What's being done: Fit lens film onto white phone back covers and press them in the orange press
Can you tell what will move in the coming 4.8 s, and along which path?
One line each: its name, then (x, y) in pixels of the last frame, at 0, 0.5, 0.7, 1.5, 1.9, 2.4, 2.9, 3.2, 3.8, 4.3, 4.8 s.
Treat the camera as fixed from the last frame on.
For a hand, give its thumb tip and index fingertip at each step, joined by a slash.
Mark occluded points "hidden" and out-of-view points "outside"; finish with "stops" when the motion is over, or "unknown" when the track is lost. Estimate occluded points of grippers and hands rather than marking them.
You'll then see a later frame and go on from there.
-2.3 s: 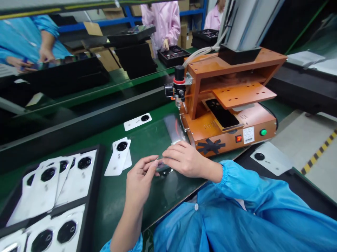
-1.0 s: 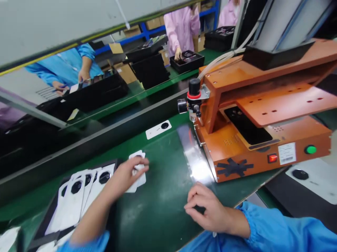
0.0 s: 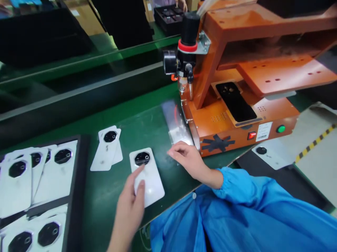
white phone back cover: (147, 176) (157, 179) (157, 180) (157, 178) (158, 178) (160, 182) (261, 140) (251, 112) (246, 113) (268, 112) (255, 113)
white phone back cover: (281, 95) (281, 95) (281, 95) (281, 95) (281, 95) (281, 95) (281, 95) (281, 95) (281, 95) (305, 99) hidden
clear lens film: (170, 153) (153, 156) (148, 167) (149, 166) (149, 167) (153, 169) (247, 116) hidden hidden hidden hidden
left hand: (145, 181)/(143, 167) (169, 201)/(158, 184) (172, 198)/(162, 182) (171, 198)/(161, 183) (171, 198)/(161, 183) (169, 206)/(164, 191) unknown
right hand: (169, 152)/(169, 155) (157, 153)/(158, 155) (147, 163)/(150, 166) (150, 160)/(153, 163) (149, 163)/(154, 163) (176, 210)/(166, 196) (280, 168)/(264, 158) (251, 121)/(238, 116) (249, 127)/(243, 118) (297, 97)/(286, 90) (261, 105)/(257, 104)

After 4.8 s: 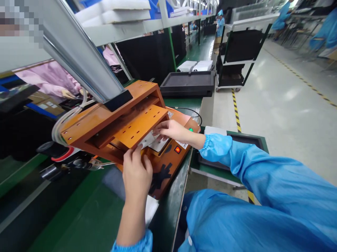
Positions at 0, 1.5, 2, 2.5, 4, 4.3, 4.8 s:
white phone back cover: hidden (204, 149) (220, 141) (214, 141) (210, 143) stops
clear plastic backing sheet: hidden hidden hidden hidden (129, 223) outside (114, 250)
left hand: (144, 157)/(143, 145) (171, 191)/(161, 176) unknown
right hand: (156, 133)/(154, 134) (211, 140)/(193, 131) (225, 138)/(221, 136) (219, 142)/(219, 138) (153, 231)/(139, 236) (149, 237)/(139, 230) (137, 251)/(137, 249)

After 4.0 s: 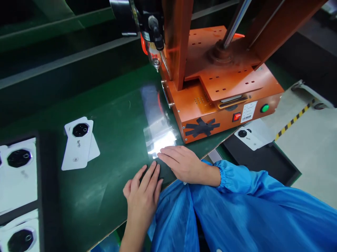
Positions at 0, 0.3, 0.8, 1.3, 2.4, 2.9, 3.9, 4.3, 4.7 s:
white phone back cover: (77, 144) (77, 144) (77, 144) (77, 144) (98, 161) (152, 165) stops
clear lens film: hidden hidden hidden hidden (146, 161) (144, 151) (139, 158) stops
clear plastic backing sheet: (154, 142) (129, 152) (135, 150) (136, 148) (131, 143) stops
left hand: (157, 183)/(158, 169) (153, 189)/(148, 177) (145, 175)/(140, 166) (143, 175)/(142, 166) (83, 165)/(69, 152) (159, 183)/(144, 172) (167, 184)/(155, 171) stops
right hand: (170, 164)/(158, 157) (163, 163)/(157, 152) (153, 166)/(151, 163) (148, 176)/(151, 172) (153, 162)/(154, 164) (145, 145)/(145, 149) (138, 152)/(143, 155) stops

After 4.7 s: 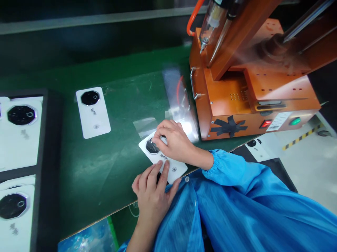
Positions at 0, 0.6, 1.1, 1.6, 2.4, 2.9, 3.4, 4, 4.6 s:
white phone back cover: (270, 102) (270, 102) (270, 102) (270, 102) (279, 92) (286, 85) (296, 94) (323, 94) (294, 100)
white phone back cover: (163, 157) (163, 157) (163, 157) (163, 156) (216, 170) (318, 124) (285, 111) (298, 93) (284, 99)
clear lens film: (153, 146) (153, 146) (153, 146) (153, 146) (190, 142) (315, 100) hidden hidden hidden
right hand: (154, 138)/(157, 142) (153, 137)/(156, 143) (154, 136)/(156, 140) (160, 140)/(160, 138) (238, 189)/(221, 182) (310, 149)/(312, 138) (284, 128)/(275, 119) (285, 112)/(274, 103) (294, 118)/(288, 103)

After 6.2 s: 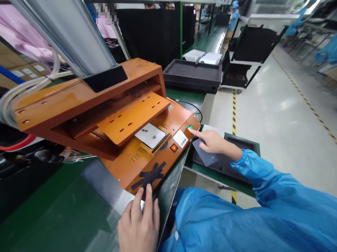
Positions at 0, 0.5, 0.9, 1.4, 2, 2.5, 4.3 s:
white phone back cover: (205, 151) (208, 154) (195, 183) (198, 181) (210, 142) (207, 143) (207, 143)
left hand: (152, 201)/(150, 186) (153, 195)/(151, 175) (183, 187)/(197, 188) (203, 187)/(203, 184) (196, 227)/(198, 213) outside outside
right hand: (201, 141)/(189, 129) (202, 141)/(191, 128) (206, 194)/(204, 196) (204, 172)/(206, 174) (211, 141)/(210, 140) (146, 245)/(141, 249) outside

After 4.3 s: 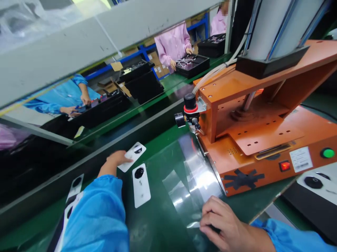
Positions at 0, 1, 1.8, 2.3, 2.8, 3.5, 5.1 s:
white phone back cover: (132, 157) (180, 218) (179, 217) (179, 218) (179, 219) (294, 248) hidden
clear lens film: (194, 225) (172, 201) (170, 202) (171, 203) (172, 203) hidden hidden
left hand: (133, 153)/(129, 152) (198, 244)/(186, 224) (199, 243)/(185, 222) (198, 242)/(185, 223) outside/(171, 227) (204, 207)/(207, 189) (243, 162)/(231, 155)
right hand: (206, 226)/(203, 229) (175, 194)/(176, 197) (170, 196)/(174, 199) (169, 199)/(174, 198) outside/(190, 240) (301, 221)/(286, 196) outside

